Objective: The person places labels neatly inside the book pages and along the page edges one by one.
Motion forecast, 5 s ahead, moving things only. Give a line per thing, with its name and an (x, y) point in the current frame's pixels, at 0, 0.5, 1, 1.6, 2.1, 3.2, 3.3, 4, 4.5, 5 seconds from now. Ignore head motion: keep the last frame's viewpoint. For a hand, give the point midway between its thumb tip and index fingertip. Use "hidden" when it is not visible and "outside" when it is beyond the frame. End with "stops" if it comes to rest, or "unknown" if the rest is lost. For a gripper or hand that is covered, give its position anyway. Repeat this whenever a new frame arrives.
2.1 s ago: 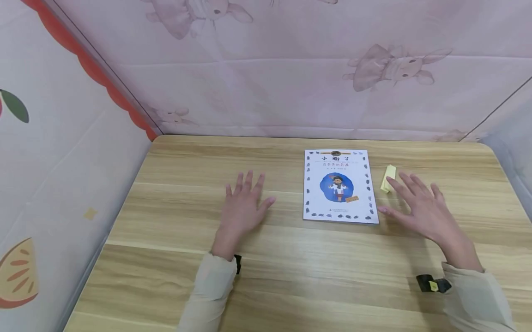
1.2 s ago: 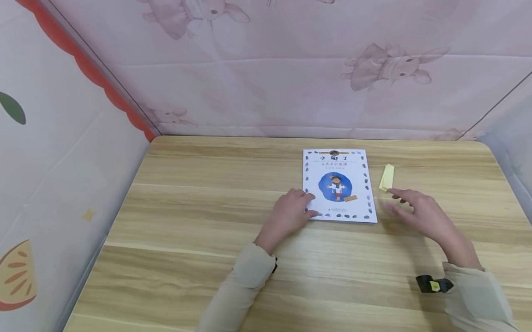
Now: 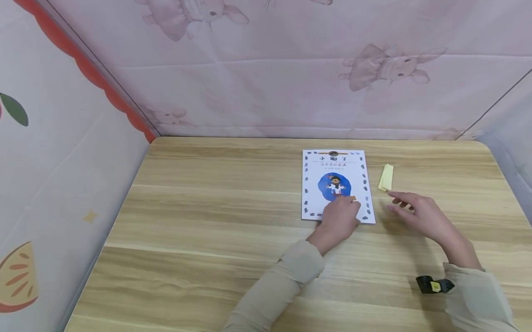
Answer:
children's picture book: (337, 185) (337, 185) (336, 185) (336, 184) (336, 184) (337, 182) (337, 182) (335, 184) (328, 181) (323, 179)
left hand: (353, 217) (353, 216) (351, 214) (350, 214) (350, 216) (334, 199) (329, 198) (299, 196) (284, 196) (279, 197)
right hand: (384, 201) (385, 201) (387, 202) (389, 202) (389, 202) (391, 202) (391, 202) (380, 200) (363, 195) (328, 187)

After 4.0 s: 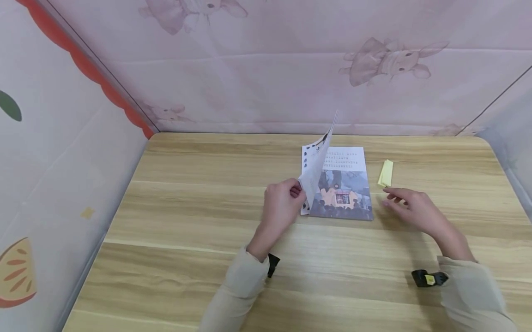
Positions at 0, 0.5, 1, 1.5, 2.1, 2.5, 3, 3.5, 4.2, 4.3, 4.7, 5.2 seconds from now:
children's picture book: (334, 180) (328, 178) (322, 176) (318, 174) (316, 173) (312, 174) (309, 174) (307, 176) (306, 177) (306, 177) (305, 178) hidden
left hand: (298, 192) (284, 192) (278, 193) (274, 193) (256, 191) (243, 174) (259, 169) (270, 172) (275, 181) stops
right hand: (379, 196) (362, 192) (328, 184) (309, 184) (308, 185) (303, 185) (298, 187) (295, 189) (293, 191) (294, 192) (308, 189) (338, 177)

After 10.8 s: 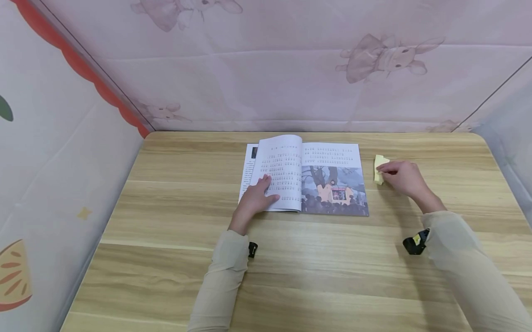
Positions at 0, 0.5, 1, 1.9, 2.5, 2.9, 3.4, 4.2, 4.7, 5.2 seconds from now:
stack of yellow sticky labels: (379, 170) (383, 171) (389, 172) stops
right hand: (375, 172) (380, 172) (387, 173) (389, 174) (395, 171) (396, 170) (396, 169) (400, 169) stops

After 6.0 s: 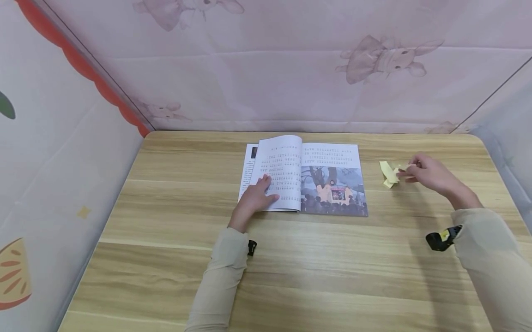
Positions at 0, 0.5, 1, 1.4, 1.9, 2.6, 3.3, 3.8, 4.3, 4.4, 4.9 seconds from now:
yellow sticky label: (402, 167) (397, 158) (397, 158) (391, 158) (379, 162) (369, 162) (363, 164) (365, 159) (361, 155) stops
right hand: (402, 169) (404, 162) (401, 159) (395, 159) (383, 157) (370, 163) (366, 161) (369, 156) (365, 154) stops

